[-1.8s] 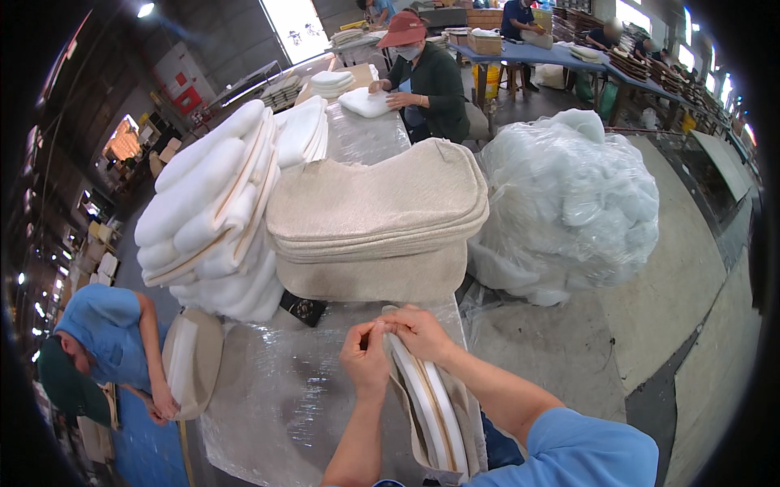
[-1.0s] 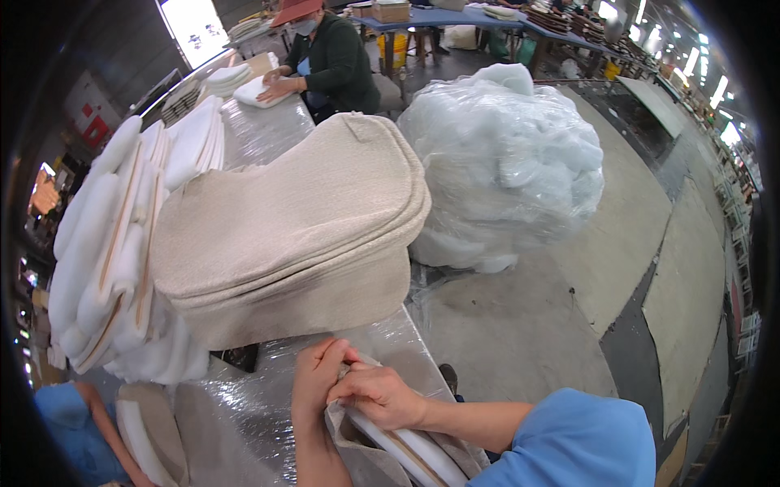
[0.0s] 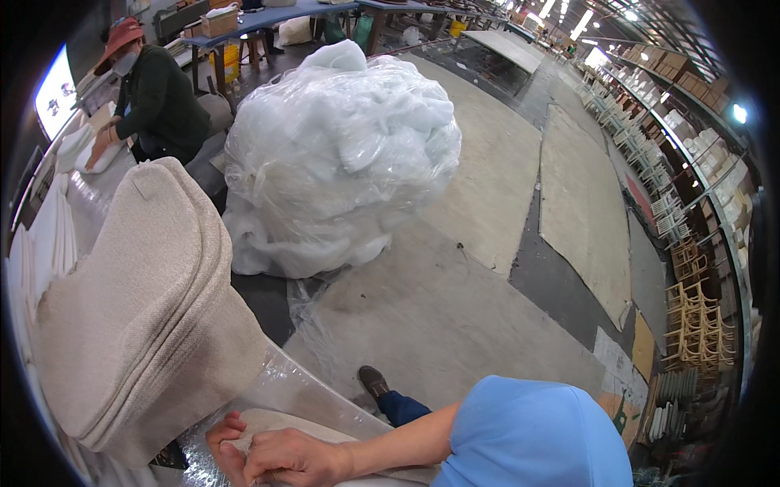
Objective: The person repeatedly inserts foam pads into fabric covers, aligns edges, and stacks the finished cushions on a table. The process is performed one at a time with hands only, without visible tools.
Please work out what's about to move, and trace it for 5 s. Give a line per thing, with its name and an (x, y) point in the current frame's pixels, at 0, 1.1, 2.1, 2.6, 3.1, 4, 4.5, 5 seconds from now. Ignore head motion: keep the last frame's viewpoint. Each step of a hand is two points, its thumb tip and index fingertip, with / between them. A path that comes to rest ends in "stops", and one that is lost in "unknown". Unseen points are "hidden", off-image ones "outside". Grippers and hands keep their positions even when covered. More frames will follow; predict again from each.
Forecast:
foam cushion in beige fabric cover: (360, 480) (330, 479) (330, 448) (327, 451) (333, 476) (338, 486) (343, 485) (333, 475)
left hand: (218, 425)/(232, 416) (257, 427)/(246, 403) (217, 409)/(222, 385) (188, 387)/(203, 366) (197, 409)/(200, 387) (242, 462)/(242, 452) (239, 465)/(239, 466) (218, 404)/(244, 399)
right hand: (260, 483)/(256, 484) (294, 452)/(286, 456) (223, 378)/(215, 387) (165, 372)/(166, 389) (205, 422)/(176, 400) (252, 448)/(248, 449) (247, 444)/(235, 444) (261, 443)/(251, 448)

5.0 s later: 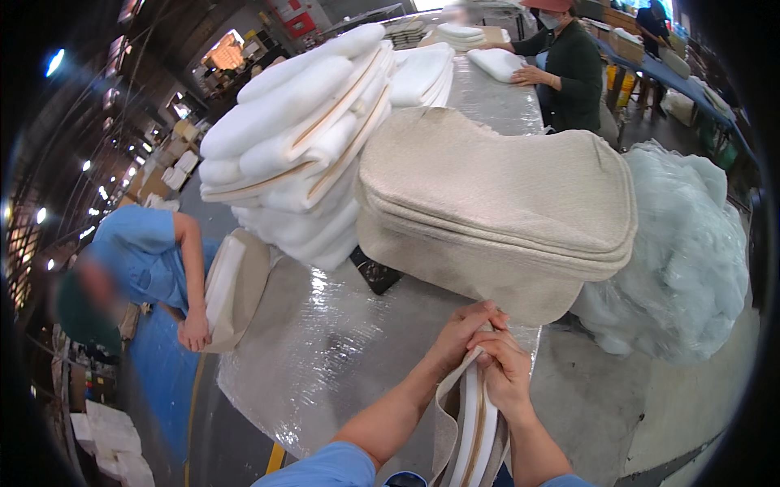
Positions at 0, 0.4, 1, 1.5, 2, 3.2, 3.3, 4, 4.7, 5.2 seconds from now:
foam cushion in beige fabric cover: (473, 420) (507, 428) (467, 439) (439, 429) (440, 467) (454, 473) (454, 474) (457, 476) (461, 470) (457, 479)
left hand: (489, 306)/(500, 324) (458, 390)/(466, 382) (362, 424)/(375, 419) (324, 416)/(346, 415) (335, 464)/(349, 468) (447, 433)/(436, 433) (449, 432)/(439, 435) (407, 444)/(397, 448) (402, 438)/(395, 447) (410, 442)/(398, 448)
right hand: (478, 355)/(473, 350) (557, 346)/(549, 348) (585, 443)/(574, 443) (548, 367)/(540, 368) (559, 437)/(546, 446) (502, 412)/(499, 421) (509, 410)/(503, 419) (505, 415)/(502, 426) stops

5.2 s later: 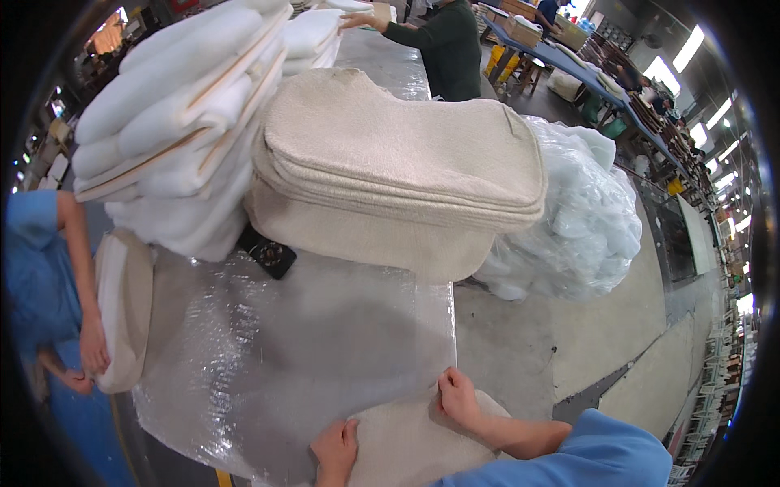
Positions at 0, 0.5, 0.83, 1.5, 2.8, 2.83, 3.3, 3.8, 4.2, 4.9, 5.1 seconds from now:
foam cushion in beige fabric cover: (420, 444) (412, 446) (412, 447) (414, 445) (403, 429) (401, 433) (397, 425) (404, 428) (411, 383) (409, 390) (405, 399)
left hand: (358, 425)/(347, 434) (382, 405)/(372, 411) (375, 402)/(368, 399) (306, 479)/(325, 472) (350, 471)/(324, 445) (339, 478)/(314, 450) (307, 449)/(321, 447) (299, 433)/(309, 434) (284, 320)/(300, 313) (384, 263)/(409, 272) (380, 288)/(395, 273)
right hand: (441, 374)/(441, 387) (440, 367)/(441, 380) (431, 367)/(424, 370) (502, 371)/(468, 395) (469, 425)/(468, 390) (475, 423)/(473, 388) (468, 396)/(467, 388) (454, 384)/(452, 400) (525, 367)/(488, 370) (431, 362)/(451, 312) (410, 326)/(411, 299)

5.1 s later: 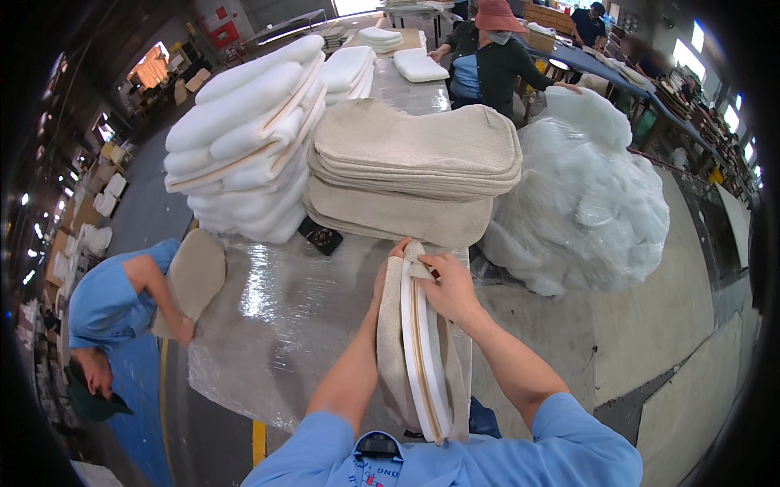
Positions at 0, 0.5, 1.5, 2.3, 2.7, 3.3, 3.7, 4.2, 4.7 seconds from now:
foam cushion in beige fabric cover: (419, 345) (428, 342) (430, 338) (416, 337) (396, 346) (384, 358) (354, 369) (397, 354) (418, 350)
left hand: (401, 249)/(415, 241) (411, 270)/(411, 243) (413, 265)/(411, 259) (398, 274)/(394, 267) (385, 237)/(402, 248) (345, 253)/(369, 261) (256, 295)/(275, 292) (290, 395)/(311, 396) (419, 408)/(399, 377)
right hand: (423, 278)/(425, 258) (448, 227)/(426, 237) (418, 230)/(404, 261) (397, 232)/(394, 262) (408, 248)/(392, 261) (414, 352)/(396, 365) (438, 381)/(418, 389) (474, 265)/(447, 275) (432, 259)/(427, 262)

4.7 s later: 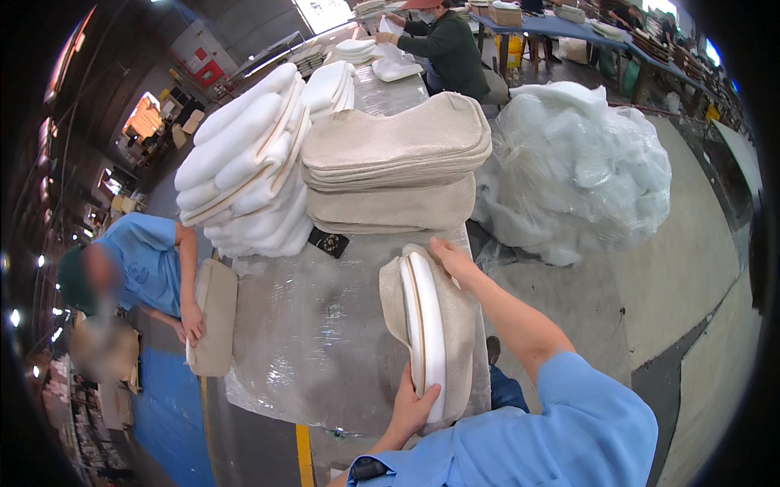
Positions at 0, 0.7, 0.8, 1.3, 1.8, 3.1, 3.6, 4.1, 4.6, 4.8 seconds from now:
foam cushion in beige fabric cover: (427, 331) (437, 326) (442, 327) (437, 332) (436, 324) (430, 314) (430, 314) (430, 310) (434, 299) (435, 296)
left hand: (435, 387)/(413, 360) (427, 309)/(403, 290) (410, 280)/(397, 268) (390, 250)/(389, 249) (383, 232)/(388, 237) (403, 239)/(427, 247) (394, 222)/(412, 222) (395, 221)/(401, 219) (409, 255)/(406, 245) (405, 245)/(405, 241)
right hand: (425, 244)/(424, 249) (406, 252)/(404, 244) (406, 250)/(406, 243) (402, 245)/(398, 239) (402, 255)/(396, 251) (423, 267)/(414, 264) (404, 192)/(386, 204) (408, 215)/(394, 203) (418, 246)/(409, 225) (417, 246)/(408, 226)

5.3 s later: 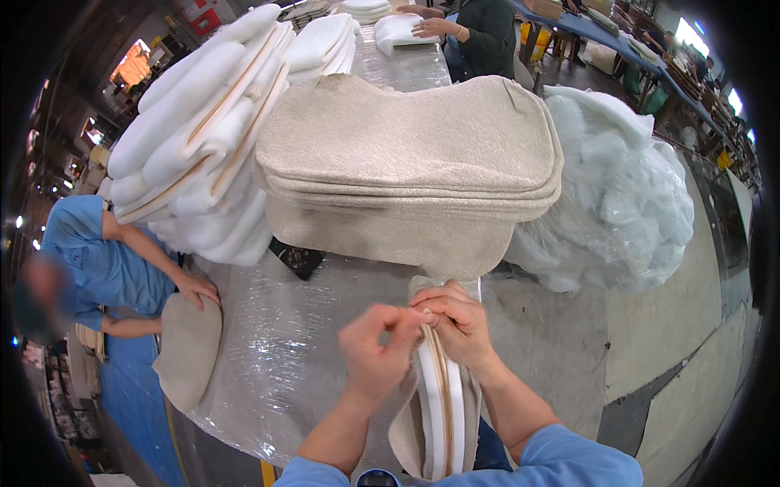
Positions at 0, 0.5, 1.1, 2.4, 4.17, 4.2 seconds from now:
foam cushion in beige fabric cover: (439, 392) (428, 396) (432, 380) (445, 391) (479, 380) (484, 383)
left hand: (407, 307)/(408, 310) (397, 282)/(435, 290) (407, 254)/(420, 249) (419, 314)/(417, 305) (440, 442)/(448, 443) (427, 440)/(433, 436)
right hand: (419, 318)/(415, 311) (417, 342)/(419, 340) (407, 224)/(390, 235) (440, 312)/(440, 297) (516, 260)/(502, 256) (534, 263)/(519, 260)

